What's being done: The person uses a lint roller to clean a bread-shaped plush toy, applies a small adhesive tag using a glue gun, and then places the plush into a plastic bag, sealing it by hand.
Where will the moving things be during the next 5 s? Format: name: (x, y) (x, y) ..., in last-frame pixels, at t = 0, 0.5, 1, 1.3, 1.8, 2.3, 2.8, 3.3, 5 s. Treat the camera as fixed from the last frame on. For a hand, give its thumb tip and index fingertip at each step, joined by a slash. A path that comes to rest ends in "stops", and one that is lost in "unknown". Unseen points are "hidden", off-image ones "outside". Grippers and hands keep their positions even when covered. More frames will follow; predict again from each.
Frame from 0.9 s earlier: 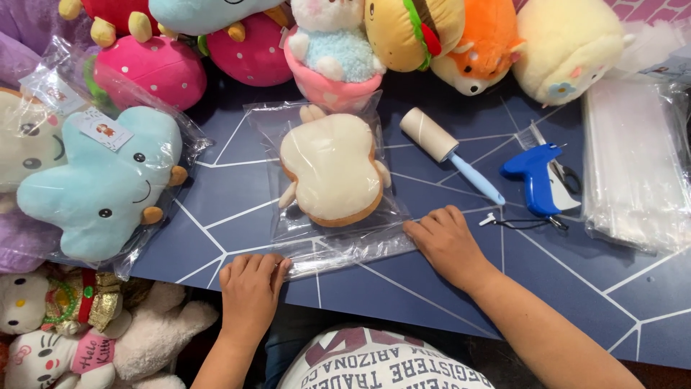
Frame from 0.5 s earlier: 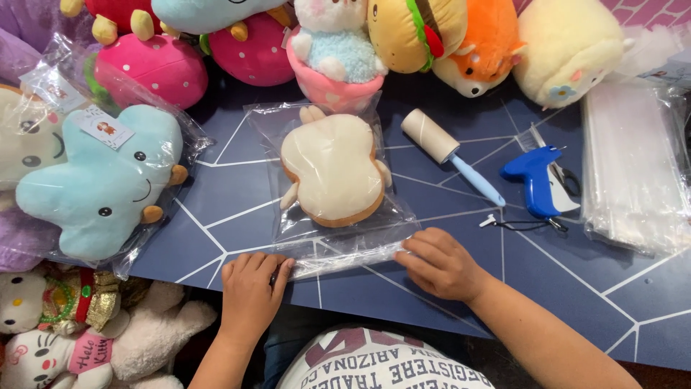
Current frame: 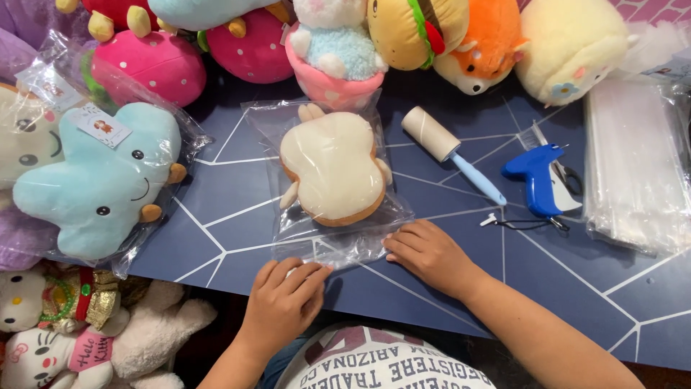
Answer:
left hand: (318, 280)/(327, 270) (312, 258)/(301, 263) (301, 256)/(273, 264) (298, 256)/(274, 258) (342, 286)/(353, 271) (344, 248)/(357, 249) (333, 246)/(352, 243) stops
right hand: (386, 254)/(386, 244) (387, 239)/(389, 242) (407, 226)/(392, 232) (389, 243)/(364, 244) (367, 253)/(365, 249) (367, 262)/(366, 254) (372, 251)/(366, 248) outside (680, 128)/(677, 146)

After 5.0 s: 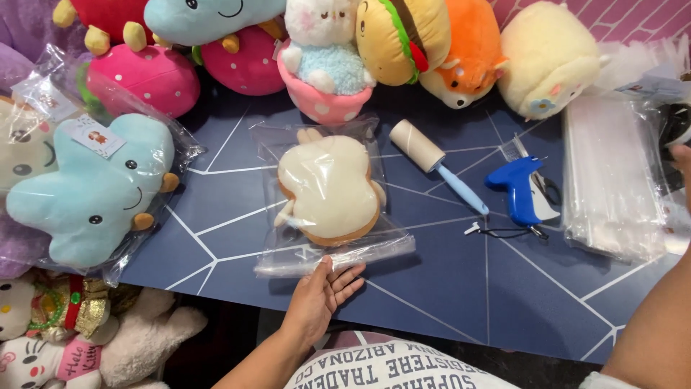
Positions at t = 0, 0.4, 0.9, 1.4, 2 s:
right hand: (654, 140)/(652, 157) (355, 256)/(375, 254) (350, 250)/(368, 255) (350, 243)/(376, 232) (353, 255)/(353, 254)

